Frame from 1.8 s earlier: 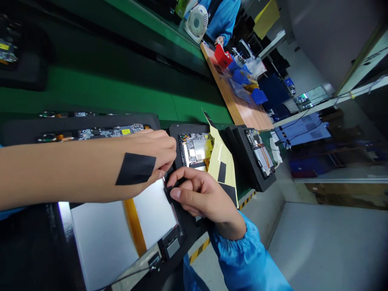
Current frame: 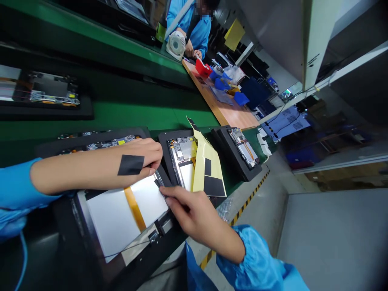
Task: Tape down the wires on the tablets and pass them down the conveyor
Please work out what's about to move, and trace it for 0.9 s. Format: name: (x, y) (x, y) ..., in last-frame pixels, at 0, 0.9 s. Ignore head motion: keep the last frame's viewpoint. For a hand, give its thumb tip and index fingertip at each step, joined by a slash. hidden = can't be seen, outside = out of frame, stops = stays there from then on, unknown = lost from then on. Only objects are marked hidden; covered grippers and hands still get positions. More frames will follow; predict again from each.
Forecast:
right hand: (168, 200)/(155, 194) (160, 198)/(156, 174)

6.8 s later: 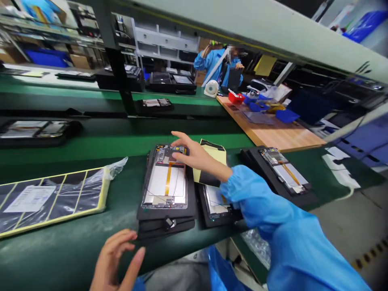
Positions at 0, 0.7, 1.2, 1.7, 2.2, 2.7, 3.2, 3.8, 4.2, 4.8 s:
small wired speaker module: (180, 200) (176, 210) (181, 216) (190, 206) (179, 204) stops
black tape strip: hidden (186, 189) (196, 190) (206, 187) (193, 183) (197, 186) hidden hidden hidden hidden
left hand: (137, 247)/(135, 231) (172, 210)/(170, 206) (182, 212)/(183, 218) (156, 200)/(173, 205) (156, 206)/(172, 206) (162, 206)/(177, 207) (162, 209)/(175, 207) (164, 210)/(175, 207) (164, 212)/(177, 207) unknown
right hand: (173, 156)/(169, 134) (179, 215)/(184, 189) (183, 212)/(194, 186) (193, 201)/(206, 186) (181, 202)/(190, 182) (183, 203)/(194, 182) (188, 201)/(195, 185) (187, 218)/(178, 200) (192, 219)/(190, 198) (192, 204)/(187, 186)

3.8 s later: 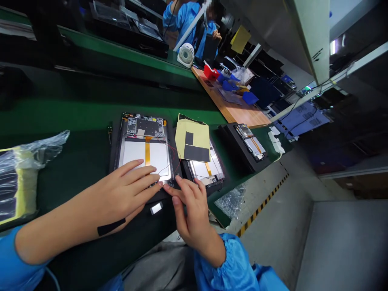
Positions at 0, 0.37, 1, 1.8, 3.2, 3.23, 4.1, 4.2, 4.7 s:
black tape strip: hidden hidden hidden (164, 156) (173, 168) (173, 169) (161, 182) (160, 183) (159, 185)
right hand: (178, 196)/(167, 179) (184, 196)/(184, 174) (183, 180)/(180, 161) (175, 168)/(161, 158) (192, 179)/(172, 169) (194, 180)/(172, 169) (188, 192)/(158, 182) (187, 193)/(157, 182) (190, 194)/(156, 186)

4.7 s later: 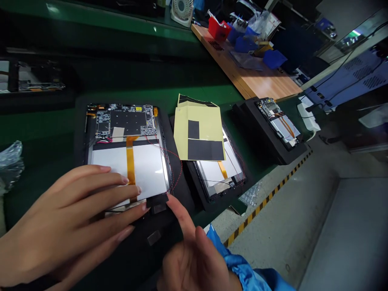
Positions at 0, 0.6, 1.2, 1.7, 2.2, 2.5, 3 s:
black tape strip: (158, 199) (158, 199) (161, 196) (156, 200) (169, 187) (158, 195) (156, 198)
left hand: (118, 219)/(144, 213) (118, 220)/(152, 204) (129, 216)/(150, 208) (121, 224)/(146, 214) (123, 216)/(147, 210) (126, 225)/(149, 214) (120, 216)/(145, 210)
right hand: (200, 213)/(155, 196) (195, 212)/(154, 196) (201, 209)/(158, 195) (195, 215)/(141, 199) (206, 197)/(162, 181) (200, 200)/(151, 190) (195, 206)/(153, 190)

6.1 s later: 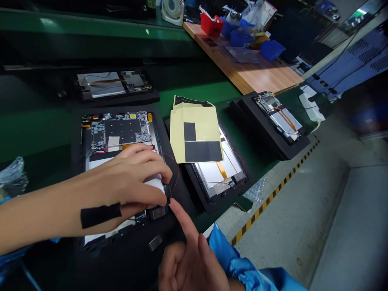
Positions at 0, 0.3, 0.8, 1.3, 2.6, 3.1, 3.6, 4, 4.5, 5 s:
black tape strip: hidden hidden hidden hidden hidden hidden hidden hidden (200, 165) (172, 170)
left hand: (147, 187)/(159, 205) (145, 192)/(164, 203) (139, 200)/(164, 203) (132, 215)/(157, 208) (176, 284)/(179, 260) outside/(184, 265) outside/(198, 257) outside/(200, 249) (177, 174)/(175, 177) (164, 155)/(154, 162)
right hand: (201, 220)/(158, 199) (200, 222)/(160, 196) (154, 253)/(163, 196) (163, 254)/(164, 199) unknown

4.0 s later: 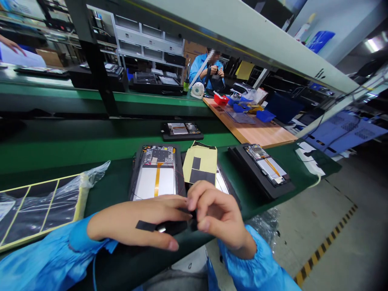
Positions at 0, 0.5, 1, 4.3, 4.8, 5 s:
black tape strip: (193, 220) (195, 175) (181, 179) (181, 186) (178, 177) (177, 174)
left hand: (178, 244)/(188, 226) (183, 182)/(180, 187) (177, 172)/(171, 175) (173, 169)/(172, 174) unknown
right hand: (192, 223)/(197, 222) (198, 178)/(198, 179) (183, 178)/(182, 185) (177, 204)/(181, 185) (178, 187)/(180, 178) (171, 178)/(179, 178)

